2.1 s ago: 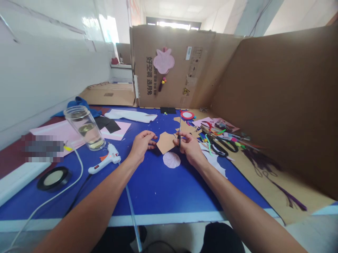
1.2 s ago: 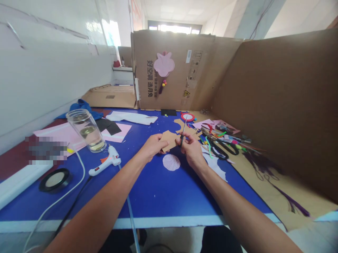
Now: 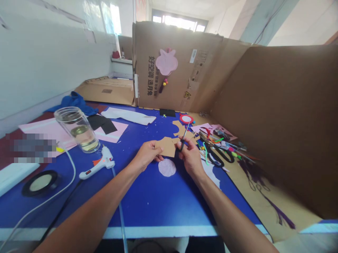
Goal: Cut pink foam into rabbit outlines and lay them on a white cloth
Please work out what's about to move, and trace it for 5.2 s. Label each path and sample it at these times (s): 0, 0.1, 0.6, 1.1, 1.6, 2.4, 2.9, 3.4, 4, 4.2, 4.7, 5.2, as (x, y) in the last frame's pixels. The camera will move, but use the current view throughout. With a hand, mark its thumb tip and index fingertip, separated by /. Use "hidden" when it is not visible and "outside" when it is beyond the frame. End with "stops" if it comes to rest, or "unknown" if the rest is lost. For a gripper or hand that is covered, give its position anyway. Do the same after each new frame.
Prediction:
brown cardboard piece: (167, 147) (167, 148) (167, 144) (163, 138) (163, 138) (165, 144) (165, 144) (166, 142) (158, 137) (158, 137) (165, 148) (163, 149)
small black-handled scissors: (183, 140) (180, 142) (182, 142) (179, 142) (179, 142) (176, 144) (176, 144) (179, 143) (173, 146) (172, 147) (177, 147) (171, 147)
left hand: (166, 149)/(164, 148) (167, 149)/(164, 149) (167, 147)/(166, 148) (160, 140)/(161, 143) (158, 139)/(160, 143) (162, 144)/(165, 147) (160, 145)/(163, 146) (162, 144)/(161, 146) (155, 141)/(152, 139) (157, 142)/(152, 140) (162, 148)/(160, 148) (164, 151)/(164, 147)
right hand: (177, 143)/(179, 138) (174, 145)/(177, 139) (175, 145)/(179, 140) (174, 145)/(175, 141) (174, 145)/(174, 140) (170, 149)/(171, 145) (171, 149)/(171, 145) (173, 147)/(173, 143) (170, 151)/(170, 148) (168, 152)/(170, 151) (172, 148)/(175, 147) (168, 153)/(168, 148)

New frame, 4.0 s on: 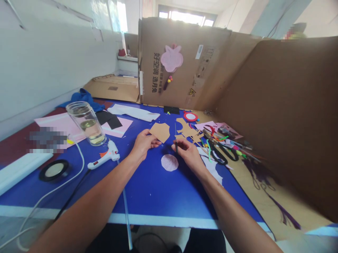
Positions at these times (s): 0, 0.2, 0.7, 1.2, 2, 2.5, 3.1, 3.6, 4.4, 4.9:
brown cardboard piece: (161, 132) (161, 133) (167, 143) (166, 144) (165, 139) (165, 138) (165, 138) (165, 137) (167, 134) (157, 126)
small black-handled scissors: (176, 142) (174, 143) (180, 142) (174, 142) (173, 141) (171, 142) (173, 141) (174, 141) (173, 150) (161, 144)
left hand: (158, 137)/(155, 134) (160, 137)/(155, 135) (164, 143)/(162, 143) (167, 146)/(167, 143) (166, 144)/(165, 143) (167, 144)/(166, 142) (164, 144)/(163, 145) (165, 142)/(163, 142) (167, 139)/(165, 140) (157, 132)/(153, 135)
right hand: (172, 146)/(173, 144) (171, 148)/(172, 147) (174, 144)/(178, 143) (171, 148)/(170, 143) (170, 148)/(170, 143) (169, 150)/(168, 145) (170, 148)/(170, 143) (171, 148)/(171, 143) (168, 154)/(166, 150) (173, 154)/(172, 151)

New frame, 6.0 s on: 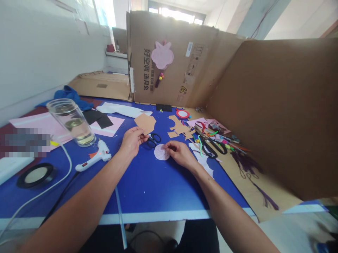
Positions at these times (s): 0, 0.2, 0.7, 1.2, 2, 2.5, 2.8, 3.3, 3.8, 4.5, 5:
brown cardboard piece: (145, 124) (144, 122) (145, 124) (151, 123) (159, 129) (152, 128) (156, 129) (157, 129) (166, 136) stops
small black-handled scissors: (152, 140) (152, 140) (152, 140) (152, 140) (165, 149) (168, 142) (173, 143) (179, 140) hidden hidden hidden
pink round cutout: (162, 152) (162, 150) (181, 134) (188, 134) stops
left hand: (147, 129)/(143, 131) (146, 129)/(142, 131) (145, 129)/(142, 131) (151, 129)/(148, 131) (160, 136)/(156, 136) (154, 133)/(151, 134) (154, 133)/(153, 136) (153, 132)/(155, 136) (164, 140)/(164, 144) (161, 144)/(162, 144) (160, 140)/(158, 143)
right hand: (169, 150)/(164, 150) (171, 150)/(164, 148) (185, 137)/(180, 133) (169, 142)/(168, 138) (164, 148)/(162, 142) (169, 147)/(168, 140) (174, 147)/(172, 141) (180, 146)/(179, 142) (169, 141)/(171, 142) (172, 140)/(174, 145) (168, 142)/(171, 146)

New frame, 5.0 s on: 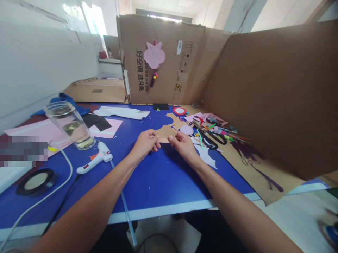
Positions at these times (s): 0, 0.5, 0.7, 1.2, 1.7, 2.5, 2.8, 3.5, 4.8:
brown cardboard piece: (165, 134) (165, 134) (165, 135) (162, 134) (162, 134) (163, 149) (163, 149) (163, 152) (162, 154)
pink foam rabbit outline: hidden hidden hidden (208, 156) (208, 156) (204, 157) (203, 157) (204, 139) (161, 131)
pink foam rabbit outline: hidden hidden hidden (208, 157) (208, 157) (203, 158) (203, 158) (203, 140) (160, 131)
left hand: (160, 137)/(158, 139) (160, 137)/(158, 138) (159, 138)/(158, 138) (158, 134)/(156, 135) (158, 132)/(155, 133) (161, 143)/(162, 143) (160, 142)/(162, 143) (160, 144)/(161, 144) (151, 127)/(155, 126)
right hand: (168, 136)/(172, 140) (168, 136)/(172, 140) (167, 138)/(170, 140) (165, 138)/(167, 141) (165, 139)/(165, 141) (213, 152)/(215, 153) (213, 155)/(213, 155) (211, 138)/(218, 140) (170, 128)/(172, 131)

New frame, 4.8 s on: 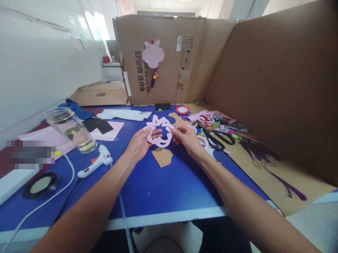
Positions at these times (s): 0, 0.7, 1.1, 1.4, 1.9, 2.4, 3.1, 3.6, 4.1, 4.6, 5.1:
pink foam rabbit outline: (200, 142) (200, 142) (200, 142) (200, 142) (200, 142) (194, 141) (194, 141) (194, 141) (194, 139) (194, 122) (180, 122)
pink foam rabbit outline: (161, 132) (159, 135) (158, 134) (158, 134) (157, 135) (155, 136) (153, 135) stops
pink foam rabbit outline: (159, 132) (152, 128) (149, 127) (149, 127) (151, 130) (150, 134) stops
left hand: (151, 128)/(155, 127) (142, 125)/(147, 122) (139, 124)/(144, 121) (138, 124)/(144, 121) (147, 128)/(148, 120) (149, 131)/(148, 124) stops
right hand: (170, 129)/(173, 132) (167, 132)/(171, 135) (168, 133)/(171, 135) (168, 132)/(171, 134) (166, 134)/(170, 135) (188, 127)/(185, 126) (203, 141)/(203, 139) (202, 138)/(200, 136) (202, 138)/(200, 136) (201, 121)/(201, 123) (188, 124)/(191, 126)

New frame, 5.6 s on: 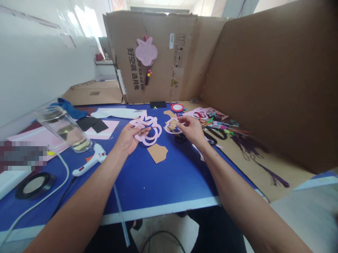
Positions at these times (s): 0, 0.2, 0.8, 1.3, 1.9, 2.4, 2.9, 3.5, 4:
pink foam rabbit outline: (149, 130) (151, 130) (153, 131) (166, 119) (194, 111) (160, 123) (187, 106) (179, 120) (171, 122)
pink foam rabbit outline: (145, 131) (147, 130) (148, 129) (143, 126) (144, 129) (142, 134) (148, 134) (145, 137) (144, 141)
left hand: (143, 126)/(142, 120) (146, 126)/(145, 121) (145, 126)/(146, 120) (140, 124)/(142, 119) (140, 126)/(139, 125) (142, 131)/(142, 127) (145, 126)/(146, 127) (142, 128)/(144, 128) (138, 127)/(138, 124)
right hand: (177, 124)/(177, 120) (164, 129)/(166, 125) (162, 131)/(164, 134) (176, 119)/(177, 122) (195, 107)/(196, 111) (168, 121)/(170, 125) (197, 107)/(197, 111) (182, 115)/(184, 118) (173, 121)/(176, 124)

